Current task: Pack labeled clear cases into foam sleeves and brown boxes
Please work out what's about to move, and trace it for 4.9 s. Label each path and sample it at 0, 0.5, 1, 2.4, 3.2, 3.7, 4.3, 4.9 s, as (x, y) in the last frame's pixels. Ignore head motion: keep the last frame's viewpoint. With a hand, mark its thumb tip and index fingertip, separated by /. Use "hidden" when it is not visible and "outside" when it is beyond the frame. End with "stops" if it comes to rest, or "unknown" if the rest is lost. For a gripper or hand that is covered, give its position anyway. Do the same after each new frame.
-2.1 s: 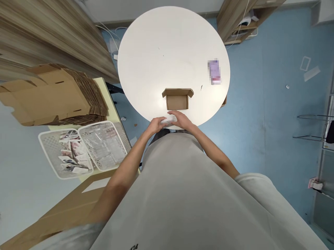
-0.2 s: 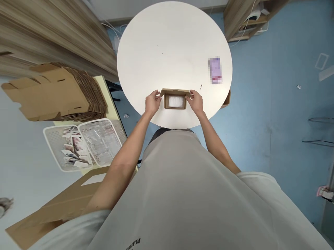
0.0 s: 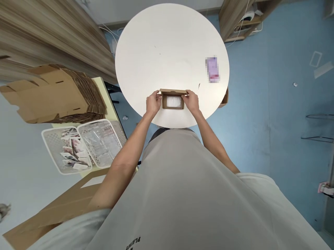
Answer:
small brown cardboard box: (173, 100) (173, 102) (173, 104) (173, 108) (175, 106) (176, 111) (176, 109) (176, 112)
left hand: (162, 98)/(160, 90) (165, 111)/(167, 106) (164, 110)/(166, 109) (167, 117)/(167, 118) (166, 111)/(165, 110) (166, 108)/(165, 111) (166, 107)/(165, 109) (166, 110)/(163, 109)
right hand: (182, 94)/(182, 93) (187, 109)/(182, 109) (184, 109)/(182, 110) (185, 114)/(185, 116) (185, 107)/(184, 111) (184, 106)/(192, 114) (185, 104)/(187, 111) (186, 107)/(185, 108)

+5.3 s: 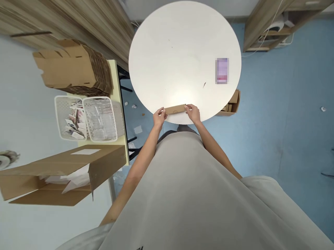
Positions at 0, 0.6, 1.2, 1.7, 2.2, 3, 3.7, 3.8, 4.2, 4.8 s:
small brown cardboard box: (175, 109) (198, 123) (237, 122) (239, 104) (222, 100) (227, 99) hidden hidden hidden hidden
left hand: (166, 107)/(164, 107) (188, 124)/(187, 121) (224, 122)/(222, 119) (225, 110)/(224, 108) unknown
right hand: (185, 105)/(184, 106) (208, 125)/(208, 125) (241, 128)/(239, 128) (240, 115)/(237, 115) (224, 108)/(223, 107) (225, 117)/(225, 116) (196, 123)/(195, 122) (184, 125)/(185, 123) (138, 124)/(141, 121) (94, 113)/(94, 106)

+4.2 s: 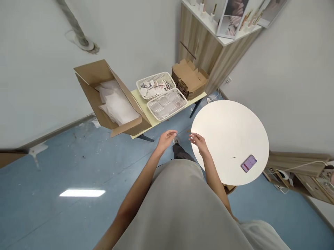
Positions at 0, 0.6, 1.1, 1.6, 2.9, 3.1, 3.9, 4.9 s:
clear hinged plastic case: hidden hidden (174, 95) (181, 100) (204, 172) (207, 177) (206, 183) (232, 141)
left hand: (176, 133)/(177, 133) (173, 103)/(172, 104) (172, 104)/(172, 105) (175, 110)/(173, 111) (199, 159)/(197, 143) (203, 164)/(199, 144) (203, 165)/(199, 146) (205, 145)/(209, 131)
right hand: (191, 135)/(190, 134) (172, 100)/(174, 97) (169, 100)/(174, 99) (181, 102)/(185, 104) (203, 159)/(203, 154) (206, 162)/(205, 156) (202, 171)/(202, 163) (229, 126)/(223, 130)

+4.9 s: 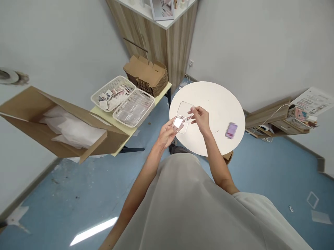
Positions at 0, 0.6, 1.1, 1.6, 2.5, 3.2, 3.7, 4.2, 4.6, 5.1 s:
clear hinged plastic case: (183, 117) (183, 102) (188, 106) (183, 100) (182, 108) stops
white card of press-on nails: hidden hidden hidden hidden hidden hidden (119, 104) (121, 90) (146, 97) (167, 104)
left hand: (179, 131)/(179, 117) (181, 106)/(180, 100) (190, 114)/(189, 107) (182, 107)/(182, 102) (160, 100)/(158, 97) (121, 99)/(114, 96) (111, 103)/(104, 99) (120, 100)/(118, 99) (140, 100)/(145, 104) (163, 98)/(163, 103)
right hand: (192, 105)/(191, 111) (187, 99)/(186, 107) (181, 108)/(182, 111) unknown

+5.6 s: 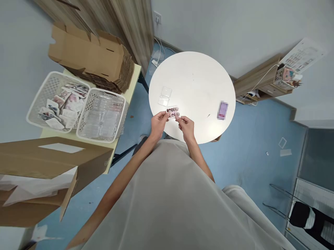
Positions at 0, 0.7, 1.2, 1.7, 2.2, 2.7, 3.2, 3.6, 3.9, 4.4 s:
white card of press-on nails: (173, 112) (182, 121) (175, 118) (178, 119) (179, 120) stops
left hand: (172, 112)/(170, 115) (179, 121)/(176, 124) (180, 120)/(176, 124) (184, 122)/(179, 124) (175, 118)/(173, 122) (176, 118)/(174, 122) (176, 118)/(174, 123) stops
right hand: (176, 115)/(177, 121) (186, 120)/(187, 124) (183, 119)/(182, 121) (182, 122)/(183, 123) (183, 123)/(184, 125) (183, 124)/(185, 126) (182, 124)/(184, 126) (182, 125)/(185, 126) (182, 124)/(184, 125) (184, 120)/(186, 122)

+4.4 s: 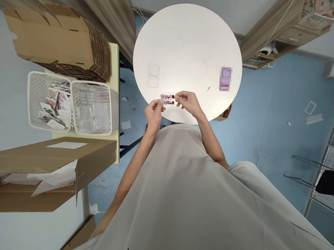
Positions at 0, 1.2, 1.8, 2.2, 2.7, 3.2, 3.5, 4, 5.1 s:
white card of press-on nails: (168, 99) (171, 102) (165, 97) (169, 98) (168, 100) (165, 102) (160, 96) (161, 89) (162, 93)
left hand: (165, 97)/(163, 103) (167, 97)/(165, 101) (163, 96)/(163, 97) (163, 95)/(160, 94) (164, 95)/(162, 101) (172, 104)/(168, 105) (161, 98)/(158, 100) (158, 88)/(152, 81) (161, 110)/(156, 99)
right hand: (171, 96)/(175, 99) (167, 100)/(170, 102) (164, 98)/(167, 98) (171, 93)/(174, 97) (171, 96)/(173, 99) (159, 99)/(159, 97) (157, 96)/(157, 96) (163, 89)/(167, 93) (165, 93)/(165, 94)

